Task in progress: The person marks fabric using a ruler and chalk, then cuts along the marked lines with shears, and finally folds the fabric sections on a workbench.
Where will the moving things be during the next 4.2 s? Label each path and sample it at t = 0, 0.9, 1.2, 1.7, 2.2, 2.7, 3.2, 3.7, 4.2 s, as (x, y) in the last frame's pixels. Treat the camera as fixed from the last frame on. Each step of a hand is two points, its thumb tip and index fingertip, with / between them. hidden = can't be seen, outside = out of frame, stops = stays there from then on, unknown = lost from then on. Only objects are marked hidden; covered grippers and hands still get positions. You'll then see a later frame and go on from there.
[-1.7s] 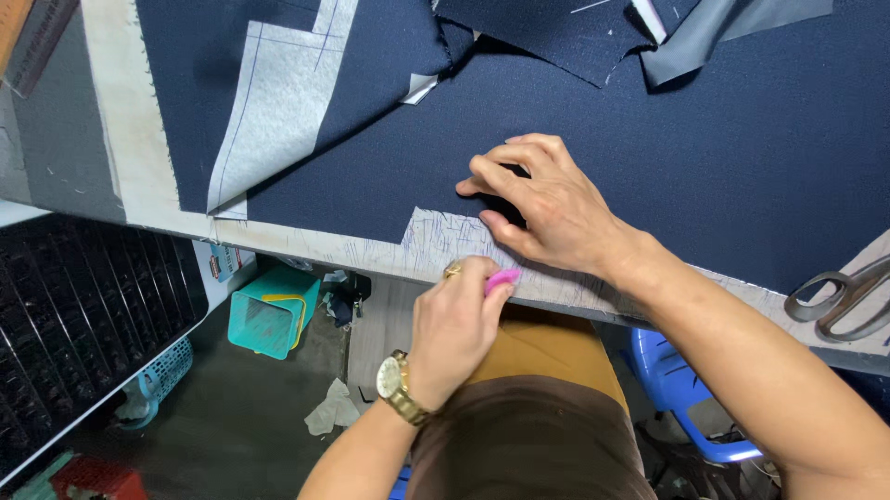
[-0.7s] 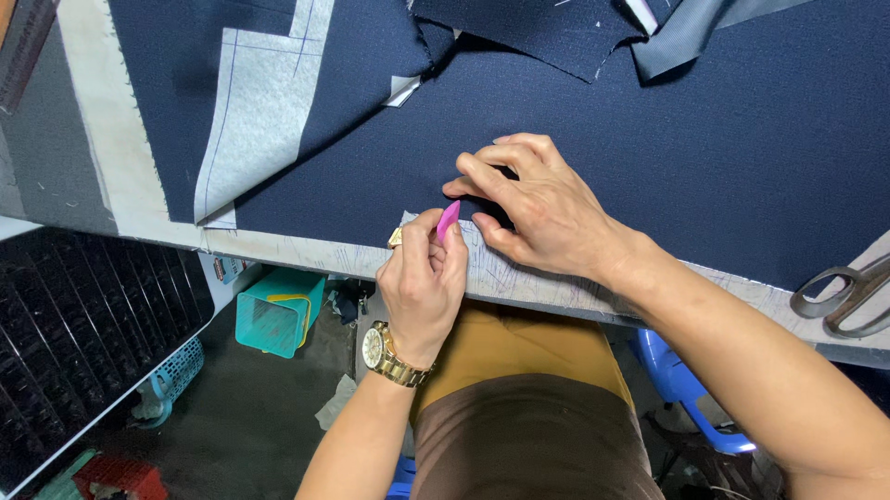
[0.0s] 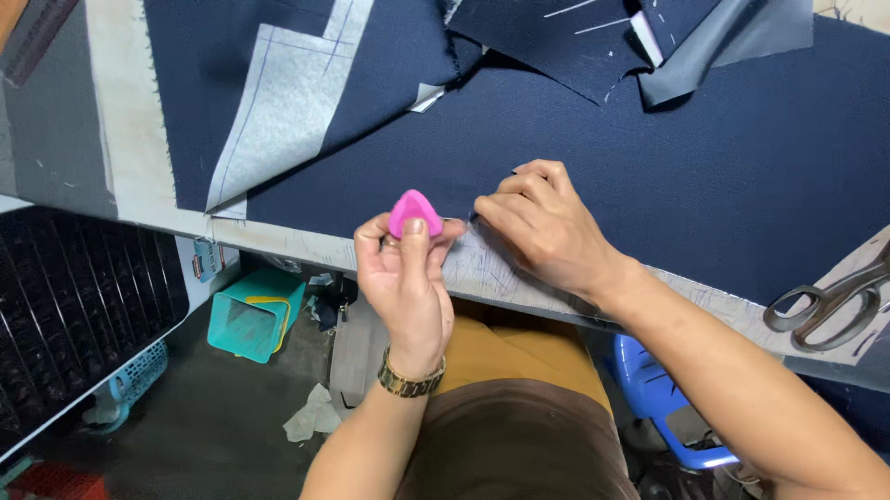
pink triangular tailor's chalk: (414, 215) (463, 218) (463, 214) (400, 268) (479, 276) outside (196, 82) (100, 110) (108, 116)
navy lined jacket front with white basting: (396, 72) (396, 72) (396, 72) (396, 72) (396, 72) (396, 72) outside outside (439, 3)
left hand: (420, 223)/(400, 222) (460, 222)/(452, 220) (460, 214)/(454, 214) (397, 279)/(381, 271) (459, 322)/(457, 311) outside (110, 46)/(125, 54) (81, 108)/(54, 99) (330, 215)/(357, 216)
right hand: (486, 217)/(471, 203) (481, 201)/(472, 151) (483, 201)/(472, 152) (557, 185)/(574, 160) (471, 314)/(456, 301) (477, 144)/(475, 128) (230, 29)/outside (281, 221)/(287, 166) (410, 121)/(458, 109)

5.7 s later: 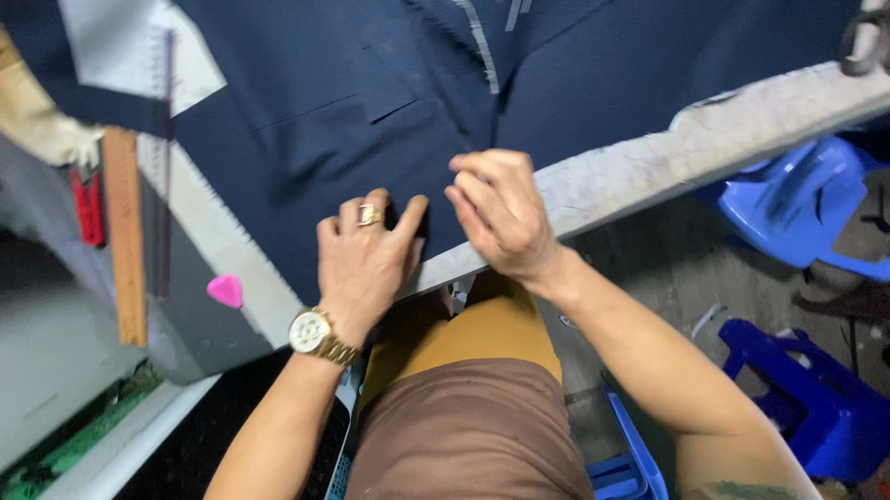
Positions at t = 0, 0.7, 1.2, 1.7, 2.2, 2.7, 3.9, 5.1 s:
pink triangular tailor's chalk: (225, 290) (225, 290) (225, 290) (225, 290) (225, 290) (225, 290) (238, 293) (267, 276)
navy lined jacket front with white basting: (403, 90) (399, 69) (392, 69) (382, 73) (368, 83) (358, 61) stops
left hand: (415, 241)/(418, 204) (309, 213)/(282, 196) (320, 244)/(304, 228) (306, 254)/(293, 244) (285, 262)/(250, 271) (287, 259)/(258, 266) (238, 300)/(205, 298) (256, 284)/(240, 280)
right hand: (447, 187)/(450, 176) (326, 233)/(335, 210) (328, 234)/(336, 211) (327, 235)/(332, 215) (327, 235)/(331, 217) (303, 264)/(286, 253) (298, 281)/(264, 272) (302, 279)/(264, 269)

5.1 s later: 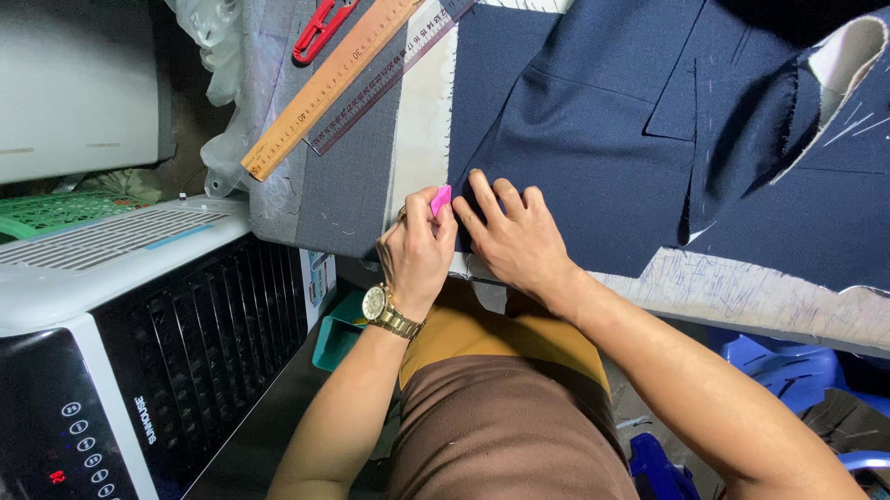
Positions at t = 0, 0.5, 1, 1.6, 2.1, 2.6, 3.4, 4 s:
pink triangular tailor's chalk: (441, 200) (367, 189) stops
navy lined jacket front with white basting: (674, 108) (674, 108) (674, 108) (829, 11) outside (669, 239) (453, 201) outside
plain navy fabric panel: (800, 222) (800, 222) (800, 222) (800, 222) (800, 222) (800, 222) (767, 158) outside
left hand: (442, 205)/(435, 193) (368, 198)/(352, 190) (613, 121)/(629, 91) outside unknown
right hand: (478, 225)/(457, 196) (588, 355)/(551, 274) unknown

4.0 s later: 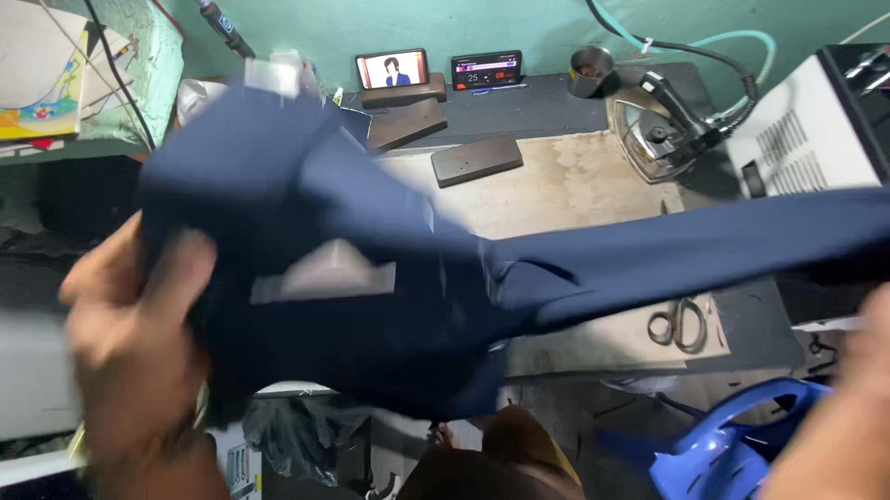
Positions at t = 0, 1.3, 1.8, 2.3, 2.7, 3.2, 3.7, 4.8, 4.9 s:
navy lined jacket front with white basting: (320, 264) (467, 324) (451, 306) (463, 303) (445, 291) (454, 204) stops
plain navy fabric panel: (667, 257) (549, 458) (523, 330) (463, 310) (500, 311) (458, 287) (453, 299) (459, 304) (460, 302)
left hand: (213, 248)/(222, 239) (424, 271)/(421, 262) (401, 257)/(386, 245) (473, 225)/(462, 220) (458, 231)/(457, 218) (417, 284)/(473, 316) (393, 292)/(387, 306) (437, 215)/(431, 219) (428, 221)/(421, 222)
right hand: (843, 219)/(817, 251) (534, 487)/(524, 467) (506, 366)/(548, 362) (441, 289)/(460, 312) (460, 293)/(497, 300) (461, 250)/(497, 260) (479, 215)/(476, 212) (498, 256)/(496, 257) (499, 250)/(506, 257)

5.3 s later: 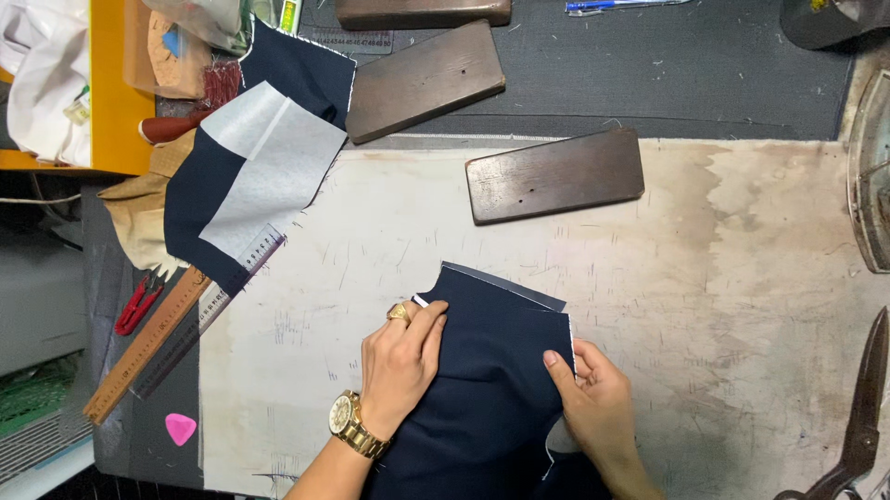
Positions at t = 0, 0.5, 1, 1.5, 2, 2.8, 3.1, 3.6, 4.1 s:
left hand: (439, 316)/(444, 301) (434, 306)/(440, 294) (436, 295)/(442, 279) (435, 295)/(441, 277) stops
right hand: (549, 353)/(546, 356) (561, 341)/(571, 329) (553, 335)/(556, 332) (558, 331)/(572, 321) (558, 332)/(571, 322) (558, 332)/(572, 321) (558, 336)/(571, 324) stops

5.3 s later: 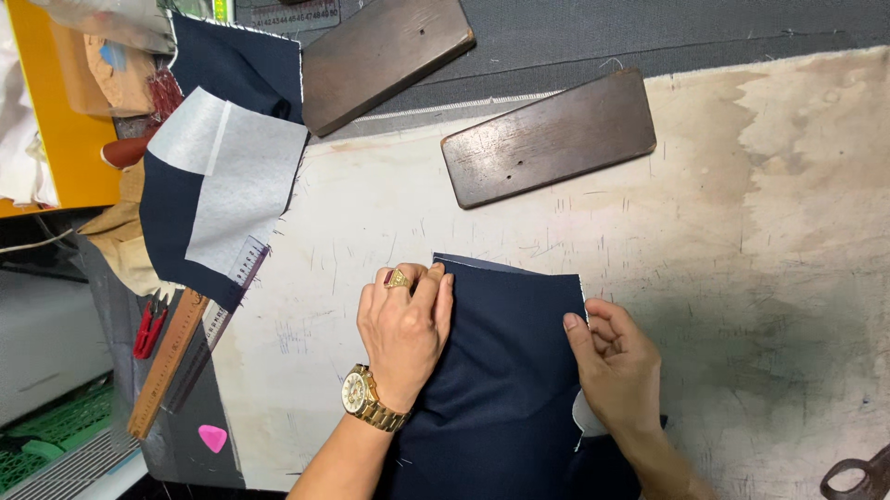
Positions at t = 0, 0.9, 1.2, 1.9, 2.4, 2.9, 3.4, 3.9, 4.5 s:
plain navy fabric panel: (501, 382) (506, 384) (510, 386) (508, 399) (508, 401) (509, 403) (515, 410) (515, 410) (499, 411)
left hand: (447, 273)/(440, 266) (441, 296)/(465, 269) (457, 284)/(471, 268) (471, 287)/(492, 281) (487, 290)/(497, 283) (505, 286)/(519, 282) (541, 294)/(530, 289) (544, 289)/(530, 290) (417, 347)/(398, 319)
right hand: (569, 320)/(577, 306) (567, 324)/(576, 309) (567, 339)/(574, 325) (556, 354)/(563, 336) (552, 359)/(557, 340) (549, 365)/(554, 343) (537, 370)/(541, 349) (537, 369)/(540, 349) (561, 359)/(590, 309)

